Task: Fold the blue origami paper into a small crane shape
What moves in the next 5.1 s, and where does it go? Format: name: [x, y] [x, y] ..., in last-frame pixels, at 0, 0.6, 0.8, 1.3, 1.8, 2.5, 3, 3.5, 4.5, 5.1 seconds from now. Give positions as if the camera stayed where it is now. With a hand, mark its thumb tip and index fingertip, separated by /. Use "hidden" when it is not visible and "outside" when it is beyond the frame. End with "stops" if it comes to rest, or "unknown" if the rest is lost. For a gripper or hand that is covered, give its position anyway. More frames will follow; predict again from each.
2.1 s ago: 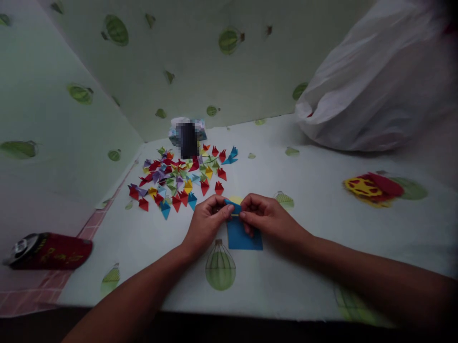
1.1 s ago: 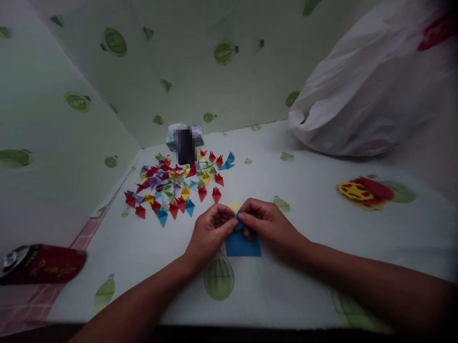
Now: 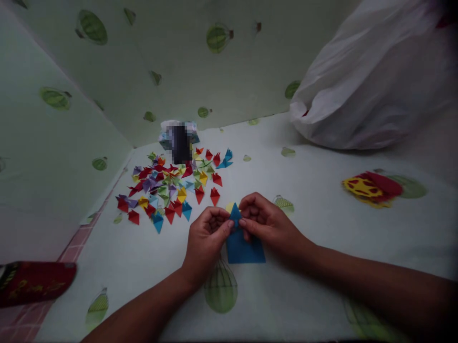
small folded blue origami paper: [235, 215] [234, 214] [233, 218] [235, 218] [234, 219] [235, 222] [241, 232] [240, 224] [236, 222] [238, 218]
left hand: [236, 222]/[229, 218] [230, 218]/[228, 217] [233, 218]/[227, 217] [234, 219]/[228, 217] [231, 216]/[231, 227] [234, 218]/[232, 230] [240, 223]/[237, 232] [239, 222]/[233, 232] [235, 217]/[230, 220] [231, 217]/[231, 212]
right hand: [238, 223]/[242, 213] [241, 224]/[241, 224] [241, 225]/[239, 226] [234, 222]/[245, 229] [234, 220]/[243, 229] [233, 223]/[245, 232] [235, 223]/[243, 230] [241, 215]/[251, 228] [238, 217]/[246, 224] [238, 215]/[239, 210]

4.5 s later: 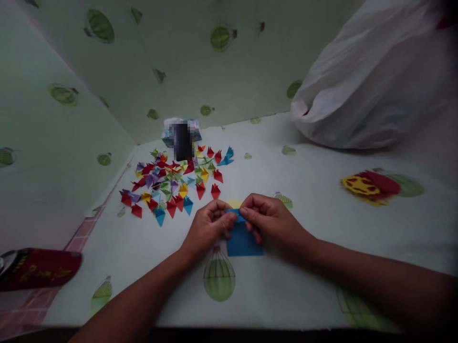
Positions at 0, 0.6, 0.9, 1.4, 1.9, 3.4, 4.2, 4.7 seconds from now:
small folded blue origami paper: [235, 215] [237, 212] [239, 214] [234, 213] [233, 213] [241, 226] [238, 214] [236, 211]
left hand: [234, 210]/[230, 214] [231, 211]/[231, 205] [233, 214]/[232, 217] [233, 212]/[228, 211] [232, 212]/[227, 216] [243, 222]/[237, 227] [242, 219]/[235, 226] [235, 214]/[233, 221]
right hand: [237, 210]/[245, 218] [237, 208]/[239, 204] [239, 204]/[237, 209] [235, 212]/[241, 216] [235, 217]/[239, 218] [238, 212]/[245, 223] [235, 213]/[249, 223] [235, 211]/[244, 218]

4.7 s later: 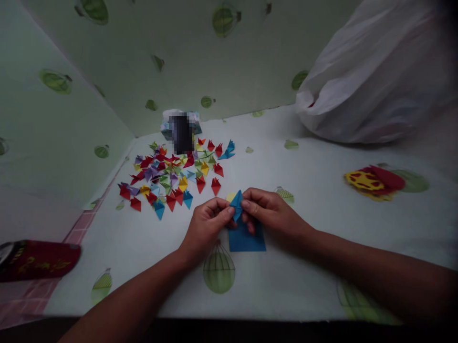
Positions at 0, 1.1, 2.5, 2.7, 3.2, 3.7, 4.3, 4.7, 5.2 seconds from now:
small folded blue origami paper: [237, 205] [239, 215] [243, 220] [243, 220] [243, 222] [238, 219] [237, 222] [240, 211] [238, 210]
right hand: [236, 204]/[245, 212] [238, 214]/[244, 218] [236, 212]/[248, 221] [235, 212]/[249, 222] [236, 211]/[249, 222] [233, 220]/[244, 221] [232, 224]/[242, 224] [238, 208]/[244, 212] [239, 206]/[243, 216]

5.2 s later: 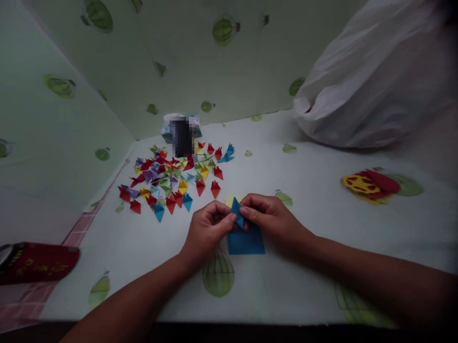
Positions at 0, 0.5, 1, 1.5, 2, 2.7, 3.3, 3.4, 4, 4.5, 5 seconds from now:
left hand: [239, 215]/[232, 218] [235, 212]/[229, 215] [234, 216]/[239, 216] [233, 211]/[227, 201] [234, 211]/[227, 209] [234, 212]/[229, 210] [238, 215]/[233, 214] [236, 213]/[232, 214] [235, 211]/[231, 210] [237, 213]/[234, 212] [235, 214]/[233, 214]
right hand: [237, 209]/[242, 219] [238, 208]/[243, 210] [236, 213]/[243, 216] [237, 210]/[240, 216] [238, 207]/[238, 216] [233, 216]/[238, 220] [235, 215]/[244, 222] [235, 214]/[243, 221] [238, 214]/[241, 215] [239, 217]/[243, 218] [243, 211]/[240, 213]

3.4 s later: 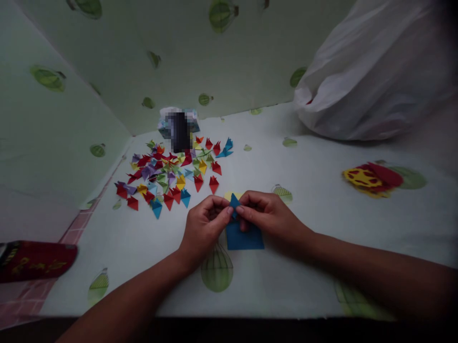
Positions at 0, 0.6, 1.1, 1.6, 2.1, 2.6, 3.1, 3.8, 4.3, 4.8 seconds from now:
left hand: [234, 208]/[230, 210] [233, 206]/[230, 205] [235, 208]/[232, 207] [233, 209]/[231, 210] [230, 209]/[231, 211] [230, 207]/[230, 209] [232, 207]/[229, 206] [231, 214]/[238, 215] [229, 214]/[237, 218] [228, 214]/[235, 217]
right hand: [233, 209]/[241, 217] [237, 210]/[239, 211] [237, 212]/[241, 213] [242, 206]/[238, 208] [239, 211]/[239, 211] [239, 208]/[235, 212] [244, 207]/[226, 201] [237, 210]/[237, 211] [240, 212]/[240, 219] [241, 211]/[241, 219]

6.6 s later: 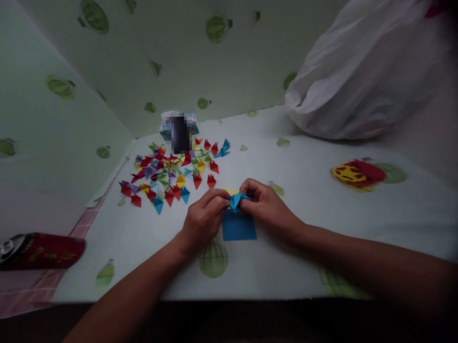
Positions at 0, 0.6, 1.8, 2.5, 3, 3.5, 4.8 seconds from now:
small folded blue origami paper: [237, 201] [229, 194] [222, 195] [223, 197] [226, 198] [222, 192] [231, 206]
left hand: [225, 204]/[230, 210] [218, 196]/[217, 197] [220, 197]/[210, 187] [221, 199]/[212, 191] [221, 200]/[210, 193] [220, 195]/[217, 200] [227, 201]/[226, 206]
right hand: [239, 203]/[244, 199] [231, 197]/[247, 204] [223, 205]/[229, 216] [221, 208]/[229, 217] [220, 211]/[229, 220] [223, 206]/[230, 215] [229, 201]/[233, 205]

